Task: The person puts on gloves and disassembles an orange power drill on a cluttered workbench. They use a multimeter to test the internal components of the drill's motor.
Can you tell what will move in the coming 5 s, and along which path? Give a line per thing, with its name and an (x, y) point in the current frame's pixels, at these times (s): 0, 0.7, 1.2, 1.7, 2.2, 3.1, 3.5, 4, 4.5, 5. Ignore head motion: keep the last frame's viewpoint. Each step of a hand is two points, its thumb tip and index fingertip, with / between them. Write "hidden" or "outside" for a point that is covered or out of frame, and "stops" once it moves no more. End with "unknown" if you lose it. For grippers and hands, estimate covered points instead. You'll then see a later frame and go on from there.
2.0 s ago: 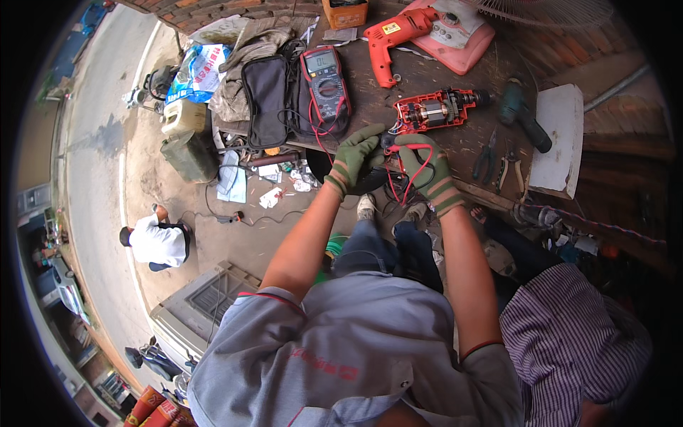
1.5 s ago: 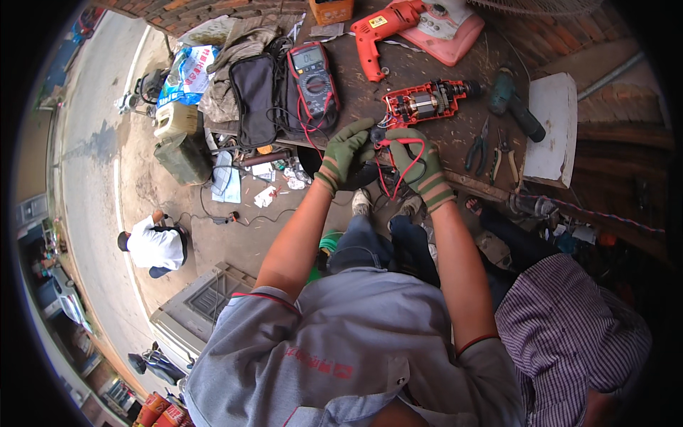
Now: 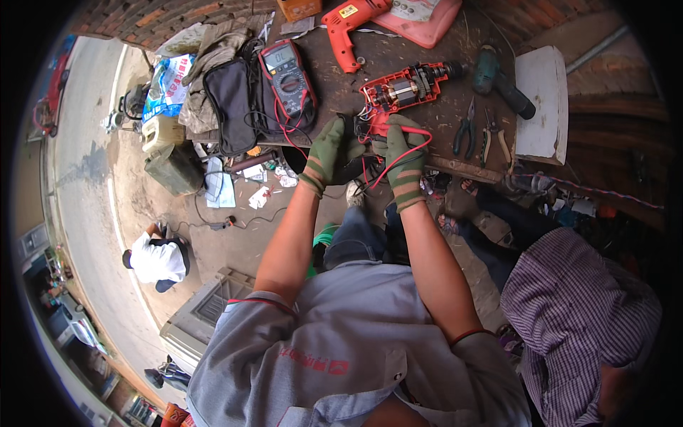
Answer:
red and black multimeter probes: (393, 131) (397, 134) (393, 138) (393, 137) (391, 137) (398, 142) (427, 142) (429, 135) stops
black wired trigger switch: (352, 126) (356, 127) (358, 126) (355, 127) (351, 127) (356, 129) (359, 133) (365, 135) stops
left hand: (346, 127)/(352, 114) (346, 120)/(357, 112) (349, 120)/(359, 120) (347, 121)/(358, 121) (340, 121)/(356, 123) (343, 123)/(357, 124) (346, 129)/(357, 125) (355, 133)/(363, 127) stops
right hand: (392, 125)/(390, 118) (396, 127)/(394, 120) (397, 130)/(395, 122) (395, 129)/(394, 122) (393, 129)/(392, 122) (402, 134)/(398, 125) (440, 135)/(430, 128) (450, 130)/(433, 124) stops

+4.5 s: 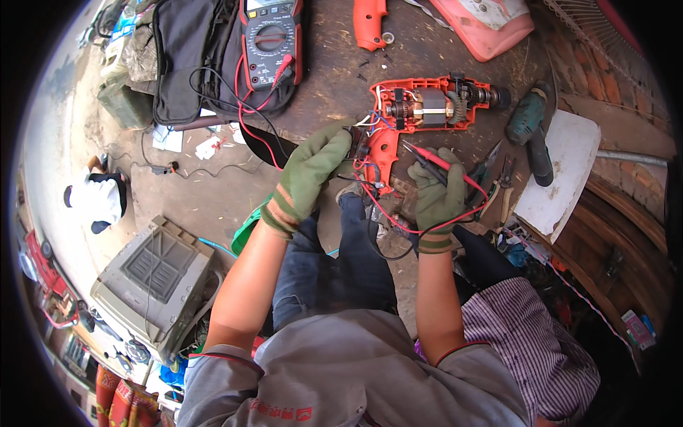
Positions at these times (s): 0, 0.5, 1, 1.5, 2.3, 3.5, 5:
red and black multimeter probes: (432, 162) (434, 162) (444, 185) (462, 150) (448, 140) (462, 154) (454, 191)
left hand: (341, 136)/(355, 127) (340, 134)/(357, 127) (379, 132)/(370, 81) (399, 126)/(398, 82) (387, 117)/(391, 86) (384, 113)/(388, 84) (396, 128)/(384, 84)
right hand: (459, 172)/(442, 150) (460, 171)/(444, 152) (478, 173)/(455, 175) (450, 139)/(462, 98) (437, 132)/(448, 89) (442, 143)/(461, 99) (442, 169)/(450, 144)

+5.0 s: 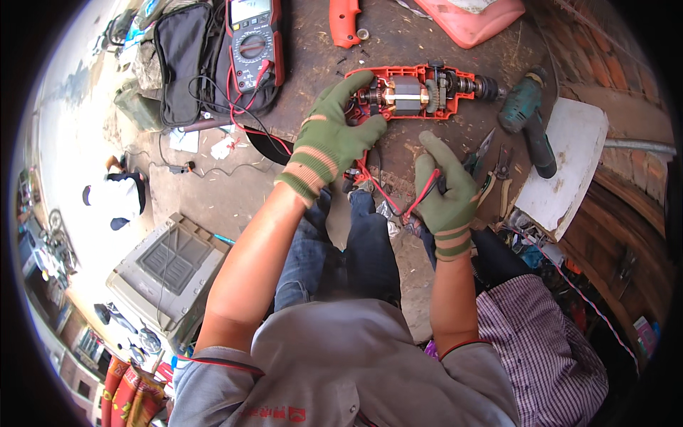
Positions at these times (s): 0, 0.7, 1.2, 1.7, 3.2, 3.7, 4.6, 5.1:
red and black multimeter probes: (437, 179) (431, 131) (431, 128) (430, 132) (432, 132) (457, 192) (440, 177) (394, 158)
black wired trigger switch: hidden hidden hidden hidden hidden (348, 134) (337, 137) (320, 130)
left hand: (378, 120)/(365, 79) (372, 116)/(368, 76) (373, 113)/(368, 77) (372, 113)/(368, 78) (375, 111)/(368, 79) (369, 154)/(334, 96) (337, 155)/(334, 114) (301, 132)/(320, 103)
right hand: (423, 157)/(431, 132) (419, 126)/(430, 81) (427, 128)/(431, 80) (426, 132)/(434, 85) (424, 130)/(435, 94) (494, 181)/(469, 154) (459, 180)/(453, 161) (407, 169)/(405, 142)

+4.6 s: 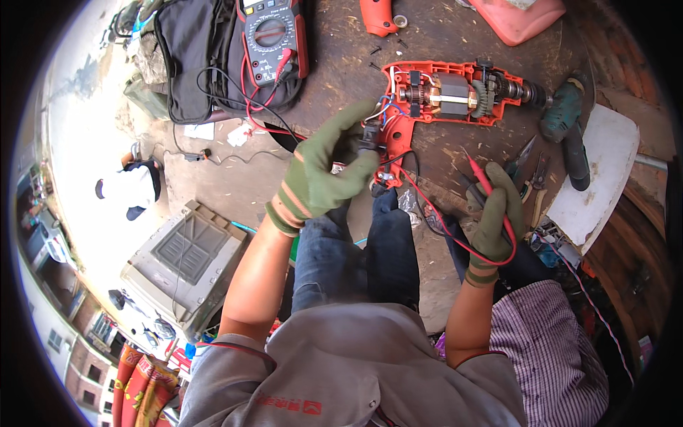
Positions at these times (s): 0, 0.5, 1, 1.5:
red and black multimeter probes: (479, 186) (434, 166) (447, 167) (459, 164)
black wired trigger switch: (369, 138) (349, 128) (350, 136) (386, 151)
left hand: (369, 158)/(366, 111) (328, 131)/(348, 97) (348, 144)/(349, 110) (396, 174)/(359, 110)
right hand: (499, 191)/(493, 169) (448, 181)/(447, 148) (475, 175)/(460, 149) (491, 176)/(469, 147)

